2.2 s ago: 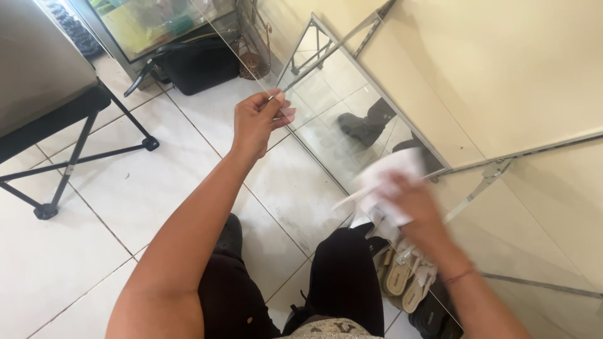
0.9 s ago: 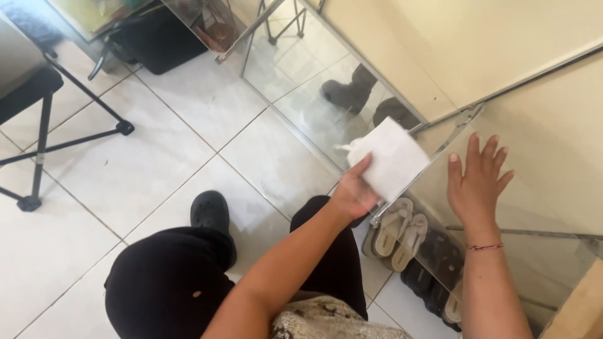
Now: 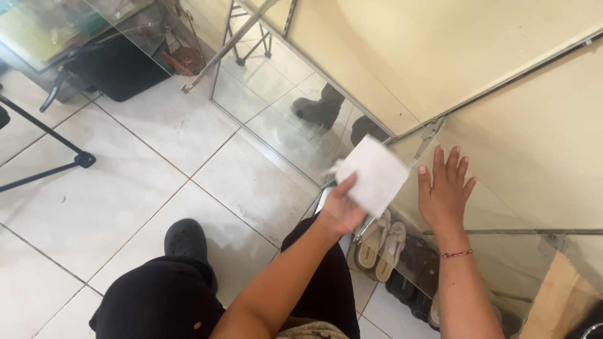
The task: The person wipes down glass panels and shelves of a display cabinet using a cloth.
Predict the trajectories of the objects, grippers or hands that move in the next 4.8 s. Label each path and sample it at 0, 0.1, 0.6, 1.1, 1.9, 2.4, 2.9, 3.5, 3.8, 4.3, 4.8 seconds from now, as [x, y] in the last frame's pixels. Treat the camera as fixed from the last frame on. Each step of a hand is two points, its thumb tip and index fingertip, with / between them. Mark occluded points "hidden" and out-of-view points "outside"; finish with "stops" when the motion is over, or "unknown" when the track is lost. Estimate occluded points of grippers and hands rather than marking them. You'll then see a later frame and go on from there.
white cleaning cloth: [373, 175] [385, 156] [390, 152] [387, 158] [355, 211] [351, 183] [375, 172] [383, 129] [396, 147] [385, 145] [372, 158]
left hand: [355, 173]/[370, 161] [367, 156]/[382, 145] [374, 153]/[388, 144] [372, 158]/[387, 147] [331, 208]/[349, 200] [321, 175]/[343, 169] [344, 160]/[367, 155] [358, 125]/[382, 121] [368, 133]/[391, 131] [356, 129]/[380, 126] [343, 147]/[366, 143]

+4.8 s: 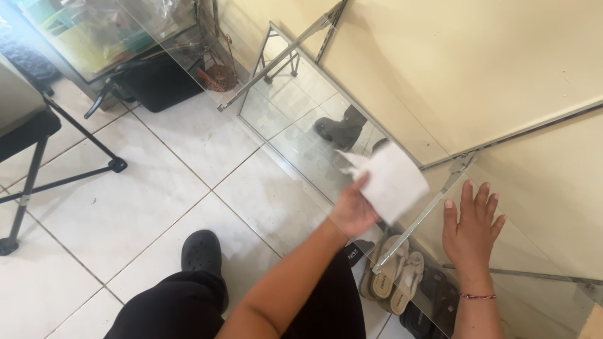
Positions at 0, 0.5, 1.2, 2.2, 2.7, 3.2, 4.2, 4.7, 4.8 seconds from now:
white cleaning cloth: [392, 182] [383, 203] [346, 184] [347, 165] [376, 160] [403, 156] [346, 67] [281, 115] [271, 120]
left hand: [363, 170]/[386, 166] [352, 188]/[377, 185] [314, 179]/[341, 174] [310, 156]/[334, 146] [343, 146]/[366, 138] [376, 141]/[395, 138] [321, 71]/[338, 60] [250, 115]/[269, 98] [238, 121]/[254, 102]
right hand: [448, 204]/[469, 183] [449, 203]/[470, 183] [453, 204]/[474, 184] [455, 204]/[477, 185] [454, 206]/[475, 185] [454, 207]/[474, 187] [458, 211]/[477, 189] stops

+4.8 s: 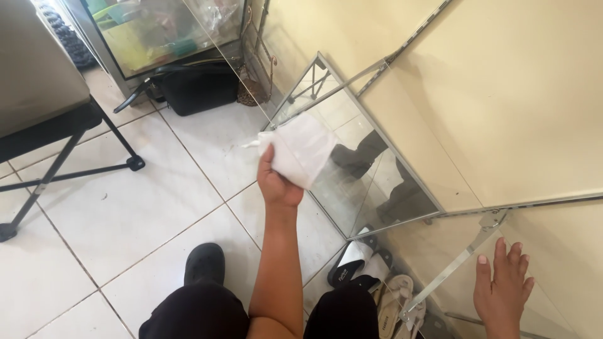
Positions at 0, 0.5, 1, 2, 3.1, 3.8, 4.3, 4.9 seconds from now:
white cleaning cloth: [302, 150] [373, 104] [305, 144] [433, 190] [409, 244] [411, 231] [453, 220] [358, 113]
left hand: [272, 148]/[288, 131] [344, 99]/[358, 90] [278, 139]/[297, 124] [410, 178]/[430, 175] [380, 223]/[405, 221] [380, 209]/[408, 206] [431, 200]/[454, 201] [328, 111]/[347, 96]

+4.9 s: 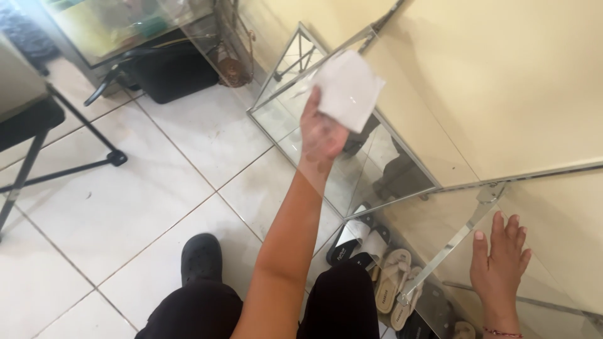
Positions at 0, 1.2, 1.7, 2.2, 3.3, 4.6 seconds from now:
white cleaning cloth: [348, 90] [305, 141] [367, 172] [439, 194] [350, 90] [372, 154]
left hand: [316, 89]/[336, 72] [279, 148]/[300, 130] [338, 168]/[364, 158] [412, 171]/[433, 166] [318, 94]/[334, 79] [337, 145]/[360, 135]

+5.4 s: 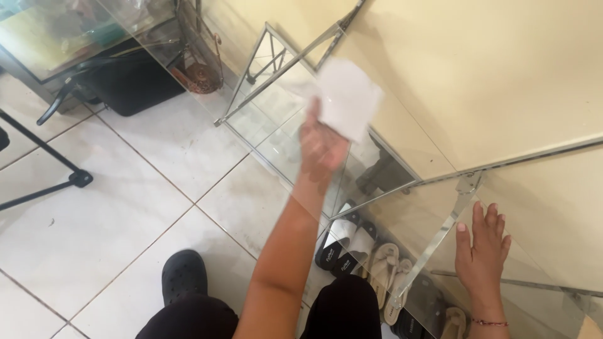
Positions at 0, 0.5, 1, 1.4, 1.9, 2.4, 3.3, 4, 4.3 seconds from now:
white cleaning cloth: [347, 98] [385, 146] [429, 191] [376, 175] [380, 206] [392, 249] [327, 166] [342, 296] [344, 188]
left hand: [319, 102]/[341, 86] [364, 143]/[387, 134] [402, 176]/[424, 170] [347, 172]/[369, 161] [351, 200]/[376, 190] [363, 232]/[387, 222] [295, 170]/[320, 155] [313, 272]/[336, 265] [363, 244]/[352, 201]
right hand: [460, 227]/[479, 205] [457, 227]/[474, 204] [459, 226]/[477, 203] [456, 224]/[476, 201] [460, 221]/[482, 199] [464, 221]/[486, 198] [468, 221]/[489, 198] stops

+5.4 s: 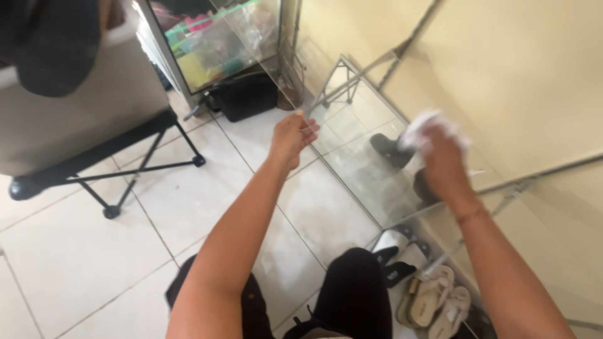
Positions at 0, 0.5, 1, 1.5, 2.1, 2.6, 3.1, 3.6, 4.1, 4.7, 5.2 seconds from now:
white cleaning cloth: [433, 137] [415, 85] [398, 84] [348, 156] [398, 223] [394, 175] [365, 128] [329, 127] [333, 122] [357, 105] [377, 67]
left hand: [302, 112]/[310, 116] [320, 129]/[325, 136] [315, 147]/[324, 155] [310, 147]/[318, 156] [306, 140]/[312, 150] [307, 141]/[313, 153] [304, 141]/[310, 151] [300, 137]/[313, 148] [293, 141]/[314, 145] [297, 139]/[315, 143] [308, 145]/[321, 141]
right hand: [422, 153]/[415, 138] [394, 99]/[396, 78] [378, 93]/[396, 70] [353, 175]/[342, 142] [388, 246]/[374, 208] [384, 199]/[382, 172] [369, 152]/[365, 125] [332, 147]/[315, 119] [337, 142]/[308, 125] [358, 123]/[338, 107] [371, 93]/[359, 68]

